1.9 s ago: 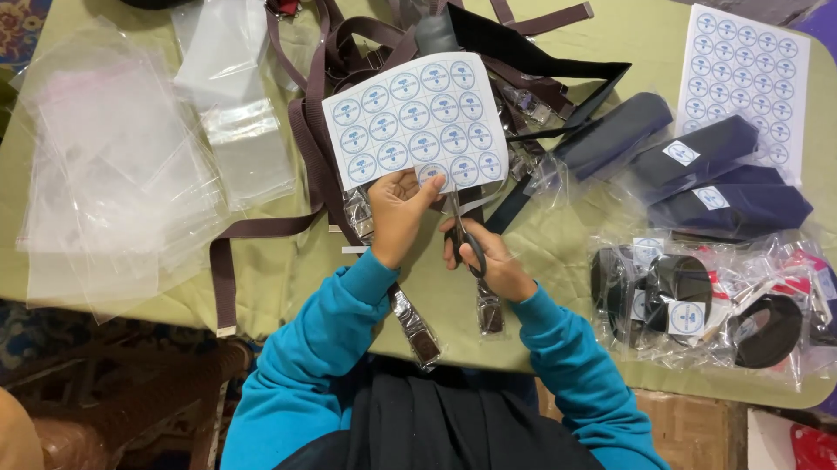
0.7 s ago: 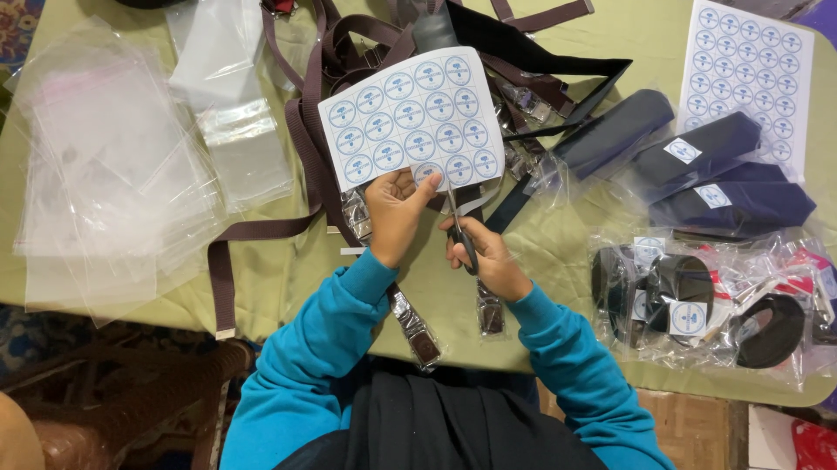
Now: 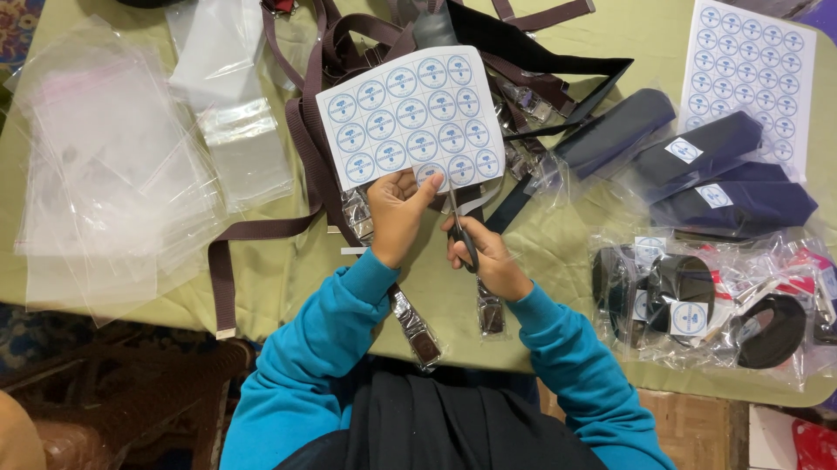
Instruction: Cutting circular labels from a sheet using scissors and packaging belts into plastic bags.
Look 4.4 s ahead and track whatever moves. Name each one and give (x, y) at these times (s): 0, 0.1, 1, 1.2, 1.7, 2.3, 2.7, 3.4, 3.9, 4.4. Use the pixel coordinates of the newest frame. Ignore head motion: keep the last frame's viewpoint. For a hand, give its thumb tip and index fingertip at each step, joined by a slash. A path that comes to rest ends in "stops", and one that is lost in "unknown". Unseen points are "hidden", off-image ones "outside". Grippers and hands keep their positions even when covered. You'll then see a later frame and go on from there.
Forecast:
white sheet of round blue labels, partly cut: (411, 119) (412, 119) (421, 125) (420, 125) (425, 128) (431, 132) (437, 134) (439, 137) (436, 124) (459, 171)
black-handled scissors: (459, 228) (459, 228) (462, 228) (462, 229) (464, 226) (465, 225) (467, 223) (463, 221) (463, 261) (520, 230)
single square-cut label with blue logo: (429, 176) (430, 176) (438, 182) (438, 183) (441, 184) (444, 186) (446, 188) (440, 191) (421, 188) (413, 210)
left hand: (442, 174)/(430, 165) (442, 174)/(430, 164) (449, 179)/(438, 171) (450, 179)/(439, 172) (448, 184)/(441, 182) (455, 183)/(447, 181) (460, 184)/(450, 180) (431, 168)/(433, 167) (410, 167)/(415, 166) (432, 187)/(433, 190)
right hand: (452, 243)/(442, 228) (453, 242)/(442, 229) (454, 240)/(446, 224) (453, 241)/(446, 224) (454, 237)/(447, 221) (458, 234)/(450, 222) (461, 231)/(451, 219) (456, 233)/(449, 221) (470, 271)/(447, 268) (541, 247)/(504, 221)

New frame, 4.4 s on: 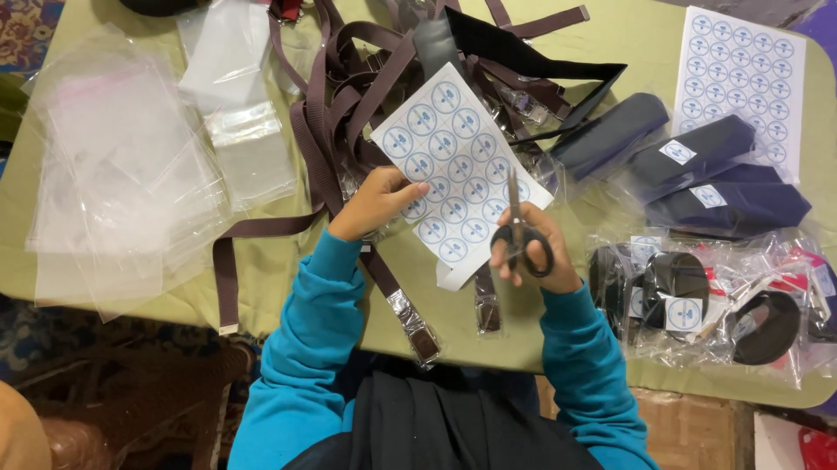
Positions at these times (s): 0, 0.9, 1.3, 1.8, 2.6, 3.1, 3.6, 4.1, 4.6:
white sheet of round blue labels, partly cut: (458, 170) (474, 165) (476, 165) (478, 166) (476, 163) stops
black-handled scissors: (518, 227) (470, 238) (467, 230) (459, 227) stops
single square-cut label with blue logo: (413, 208) (429, 179) (429, 178) (429, 177) (427, 175) (427, 176) stops
left hand: (432, 185)/(433, 188) (441, 209)/(432, 140) (442, 209)/(442, 147) (431, 186)/(424, 179) (437, 186)/(427, 163) (439, 189)/(430, 169) (437, 191)/(429, 171) (443, 190)/(437, 169) (436, 170)/(434, 180)
right hand: (538, 243)/(503, 219) (466, 247)/(457, 237) (471, 233)/(454, 231) (463, 228)/(446, 225) (461, 232)/(448, 228) (457, 235)/(447, 231) stops

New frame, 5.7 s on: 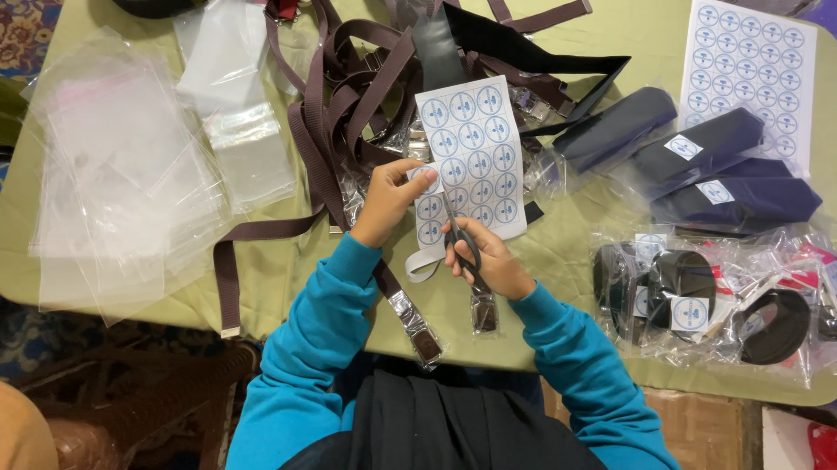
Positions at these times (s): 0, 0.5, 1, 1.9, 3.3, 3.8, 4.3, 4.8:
single square-cut label with blue logo: (424, 179) (424, 186) (425, 187) (423, 192) (427, 199) (427, 201) (425, 208) (423, 208)
left hand: (440, 170)/(440, 171) (446, 181)/(445, 172) (447, 183)/(446, 171) (445, 190)/(443, 182) (444, 197)/(447, 191) (438, 196)/(443, 195) (439, 205)/(443, 201) (436, 204)/(440, 201)

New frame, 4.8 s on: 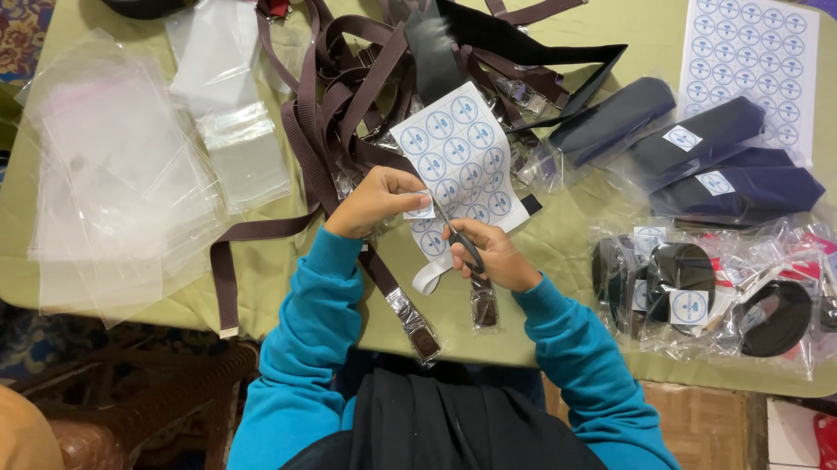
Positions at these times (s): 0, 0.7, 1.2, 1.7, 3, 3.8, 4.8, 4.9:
white sheet of round blue labels, partly cut: (459, 166) (461, 166) (462, 165) (431, 192) stops
single square-cut label with blue logo: (418, 205) (418, 204) (417, 205) (415, 202) (404, 163) (442, 197) (440, 204) (442, 205)
dark folded tie in clear plastic bag: (611, 121) (611, 121) (611, 121) (611, 121) (611, 121) (607, 116) (458, 107) (452, 110)
left hand: (432, 200)/(436, 197) (430, 198)/(437, 195) (431, 199)/(440, 191) (430, 184)/(437, 179) (414, 156)/(414, 151) (446, 203)/(445, 196) (442, 210)/(441, 205) (451, 209)/(451, 202)
right hand: (451, 246)/(444, 233) (451, 245)/(441, 231) (451, 245)/(444, 233) (442, 252)/(438, 237) (460, 235)/(466, 198) (550, 191)/(574, 149) (497, 210)/(484, 217) (491, 213)/(476, 220)

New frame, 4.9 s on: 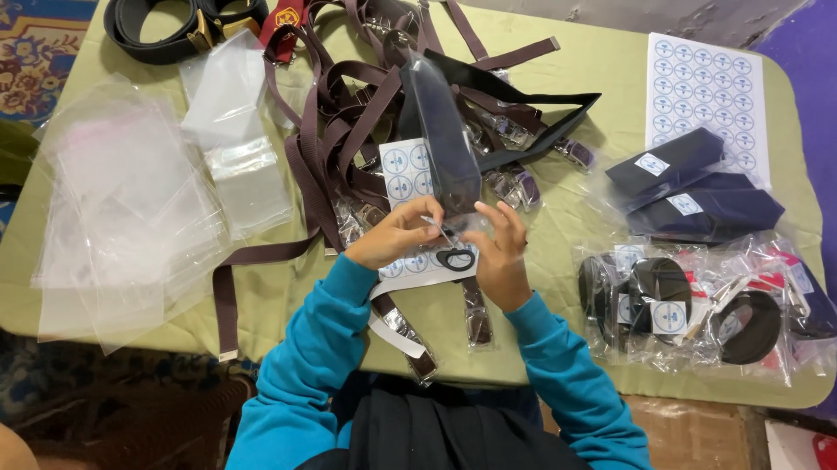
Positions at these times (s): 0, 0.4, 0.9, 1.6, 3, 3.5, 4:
single square-cut label with blue logo: (435, 226) (460, 238) (471, 250) (475, 244) (493, 222) stops
dark folded tie in clear plastic bag: (442, 141) (465, 160) (460, 162) (413, 148) (375, 146) (383, 150) (373, 164)
left hand: (444, 229)/(443, 223) (458, 238)/(455, 227) (443, 216)/(434, 188) (418, 197)/(416, 157) (437, 207)/(400, 163) (444, 218)/(419, 178) (367, 172)/(389, 141)
right hand: (481, 234)/(467, 241) (463, 252)/(481, 245) (482, 251)/(479, 261) (481, 251)/(485, 256) (498, 222)/(502, 219) (488, 225)/(493, 218) (498, 222)/(527, 199)

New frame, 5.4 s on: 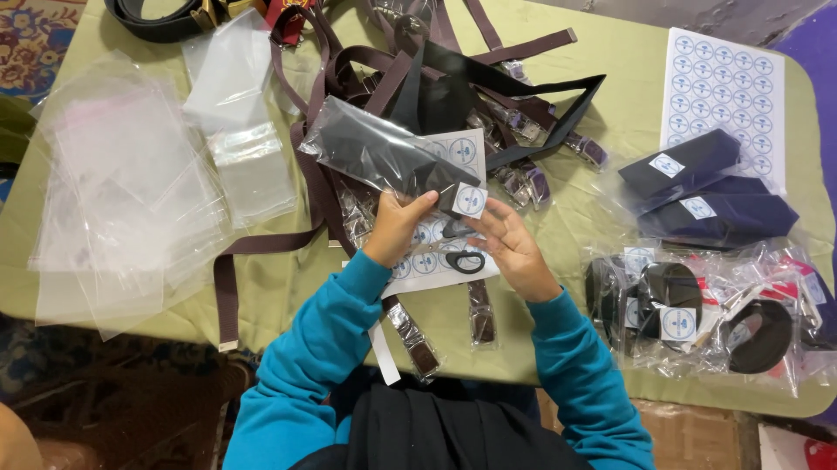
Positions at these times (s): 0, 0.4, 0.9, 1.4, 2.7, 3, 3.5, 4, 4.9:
white sheet of round blue labels, partly cut: (438, 213) (438, 213) (438, 213) (438, 213) (438, 213) (438, 213) (438, 213) (440, 215) (327, 159)
single square-cut label with blue logo: (469, 201) (461, 204) (450, 208) (448, 205) (458, 225) (454, 228) (587, 170) (655, 185) (659, 192)
dark folded tie in clear plastic bag: (395, 159) (395, 159) (388, 162) (394, 155) (424, 168) (423, 169) (599, 85) (682, 178) (685, 186)
left hand: (433, 202)/(423, 180) (434, 210)/(421, 185) (447, 206)/(428, 182) (445, 210)/(429, 181) (457, 228)/(455, 187) (448, 221)/(451, 190) (407, 184)/(421, 160) (409, 185)/(410, 152) (291, 145)/(245, 112)
right hand: (489, 238)/(488, 198) (490, 243)/(479, 212) (477, 260)/(466, 211) (474, 259)/(459, 218) (480, 247)/(493, 235) (490, 247)/(464, 222) (588, 216)/(601, 171) (636, 212)/(712, 188) (448, 181)/(457, 136)

